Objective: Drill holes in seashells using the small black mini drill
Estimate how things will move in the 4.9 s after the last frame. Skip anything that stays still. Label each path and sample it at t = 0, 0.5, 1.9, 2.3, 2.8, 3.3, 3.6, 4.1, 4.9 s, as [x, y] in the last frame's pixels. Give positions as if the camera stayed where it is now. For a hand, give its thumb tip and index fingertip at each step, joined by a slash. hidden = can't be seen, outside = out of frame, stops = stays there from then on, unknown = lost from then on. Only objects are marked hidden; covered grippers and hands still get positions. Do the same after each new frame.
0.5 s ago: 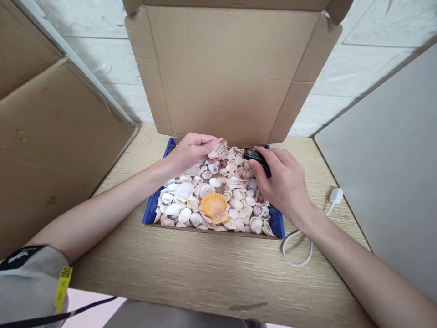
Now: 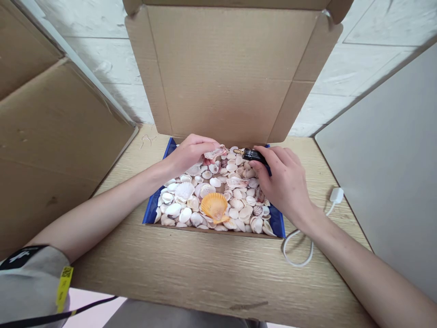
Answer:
pink and white seashell: [216, 153] [212, 157] [213, 152] [220, 150] [215, 145] [225, 158] [232, 173] [228, 177] [228, 177]
left hand: [220, 148]/[219, 159] [218, 152]/[221, 163] [220, 146]/[226, 155] [224, 146]/[231, 146] [222, 139]/[224, 140] [227, 159]/[233, 154] [235, 176]/[239, 173] [219, 149]/[225, 145] [179, 170]/[192, 165]

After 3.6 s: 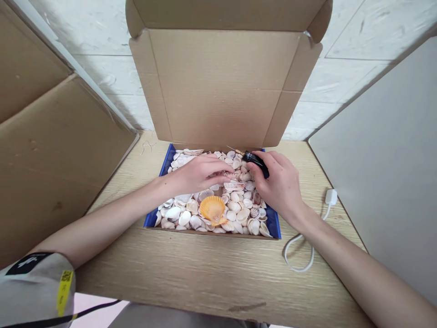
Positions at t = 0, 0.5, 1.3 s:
left hand: [232, 179]/[235, 176] [216, 154]/[222, 150] [179, 175]/[191, 169]

